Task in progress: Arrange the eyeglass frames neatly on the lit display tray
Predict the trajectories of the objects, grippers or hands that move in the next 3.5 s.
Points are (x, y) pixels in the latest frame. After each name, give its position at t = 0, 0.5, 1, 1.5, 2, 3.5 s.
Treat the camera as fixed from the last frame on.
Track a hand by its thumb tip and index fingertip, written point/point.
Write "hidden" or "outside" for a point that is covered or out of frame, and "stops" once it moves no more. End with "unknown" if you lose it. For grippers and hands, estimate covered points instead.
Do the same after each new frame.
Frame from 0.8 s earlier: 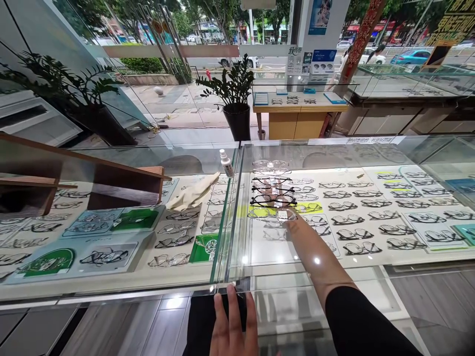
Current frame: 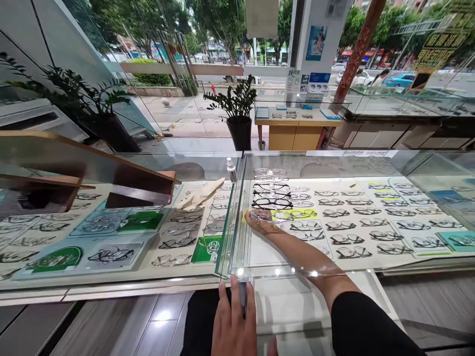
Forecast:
clear thin-rimmed eyeglasses: (270, 173) (270, 173) (270, 173) (269, 171) (268, 171) (283, 263)
left hand: (259, 328)/(252, 283) (259, 319)/(252, 279) (272, 290)/(267, 262) (264, 175)/(270, 174) (273, 173)/(269, 175) (300, 285)/(290, 259)

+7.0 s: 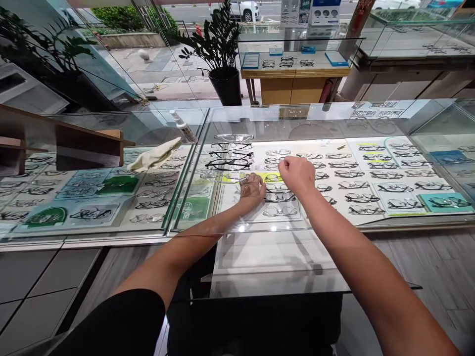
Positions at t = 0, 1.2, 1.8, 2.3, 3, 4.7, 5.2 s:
clear pale-rimmed eyeglasses: (234, 138) (234, 141) (233, 126) (253, 275) (243, 211) hidden hidden
left hand: (263, 185)/(262, 185) (230, 142)/(235, 146) (230, 133)/(235, 133) (226, 276)/(253, 248) (249, 230)/(256, 212) unknown
right hand: (285, 163)/(285, 172) (288, 161)/(289, 171) (287, 161)/(290, 171) (290, 160)/(295, 169) (289, 159)/(294, 170) (286, 161)/(290, 171) (286, 161)/(289, 172)

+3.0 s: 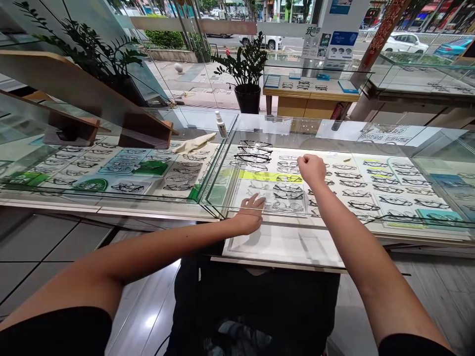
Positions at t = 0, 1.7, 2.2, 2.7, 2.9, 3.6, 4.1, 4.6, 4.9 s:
thin dark-rimmed eyeglasses: (255, 145) (255, 145) (255, 145) (255, 145) (255, 145) (255, 145) (257, 146) (261, 129) (269, 184)

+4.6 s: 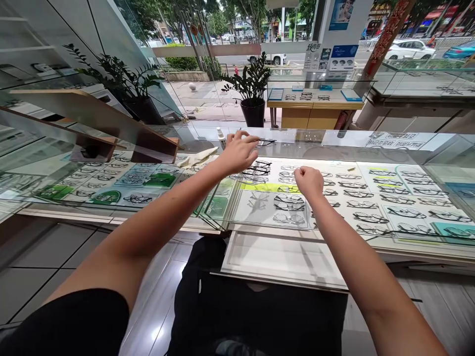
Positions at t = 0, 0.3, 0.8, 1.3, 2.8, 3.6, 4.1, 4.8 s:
thin dark-rimmed eyeglasses: (260, 142) (262, 200) (267, 242) (258, 200) (250, 188) stops
black-rimmed eyeglasses: (255, 165) (255, 165) (255, 165) (255, 165) (255, 165) (255, 165) (256, 163) (258, 252)
left hand: (257, 152)/(261, 148) (255, 218)/(277, 203) (263, 257)/(266, 246) (275, 214)/(269, 201) (263, 194)/(256, 188) (258, 182)/(255, 189) (255, 164)/(253, 168) (245, 258)/(250, 254)

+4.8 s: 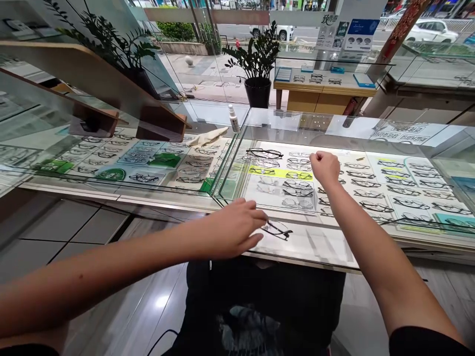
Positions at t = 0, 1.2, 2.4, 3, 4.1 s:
black-rimmed eyeglasses: (275, 230) (260, 181) (260, 181) (262, 177) (262, 177)
left hand: (264, 235)/(266, 233) (266, 193)/(261, 188) (264, 190)/(260, 186) (277, 207)/(276, 213) (257, 170)/(264, 165)

